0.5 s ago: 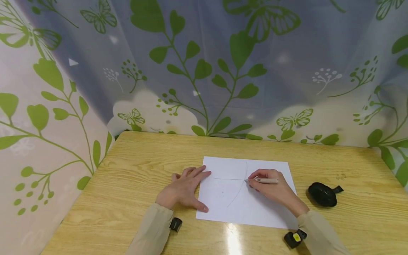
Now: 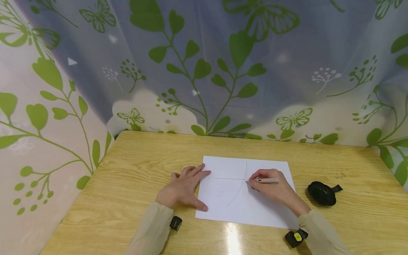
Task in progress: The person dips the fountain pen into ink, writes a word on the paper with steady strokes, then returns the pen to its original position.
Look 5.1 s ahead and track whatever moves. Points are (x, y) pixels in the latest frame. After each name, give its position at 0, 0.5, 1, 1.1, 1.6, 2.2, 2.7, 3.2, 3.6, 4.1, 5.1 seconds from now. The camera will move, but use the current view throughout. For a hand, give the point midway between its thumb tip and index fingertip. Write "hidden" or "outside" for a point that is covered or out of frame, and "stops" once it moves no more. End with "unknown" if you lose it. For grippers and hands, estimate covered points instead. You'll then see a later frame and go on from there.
white fountain pen: (263, 181) (265, 183) (267, 185) (268, 186) (270, 189) (272, 193) (275, 197) (279, 201) (282, 205) (285, 207) (314, 190)
right hand: (248, 179) (249, 181) (251, 185) (252, 185) (253, 188) (255, 192) (257, 195) (260, 199) (263, 202) (265, 205) (297, 183)

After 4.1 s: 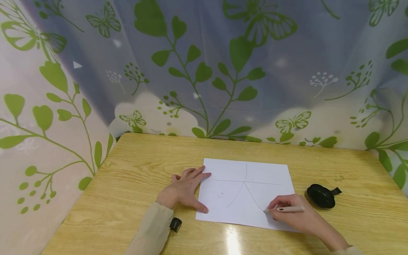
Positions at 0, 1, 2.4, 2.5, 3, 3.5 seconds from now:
white fountain pen: (285, 209) (313, 192) (348, 205) (348, 205) (345, 208) (343, 208)
right hand: (265, 206) (296, 185) (339, 195) (340, 197) (336, 198) (333, 200)

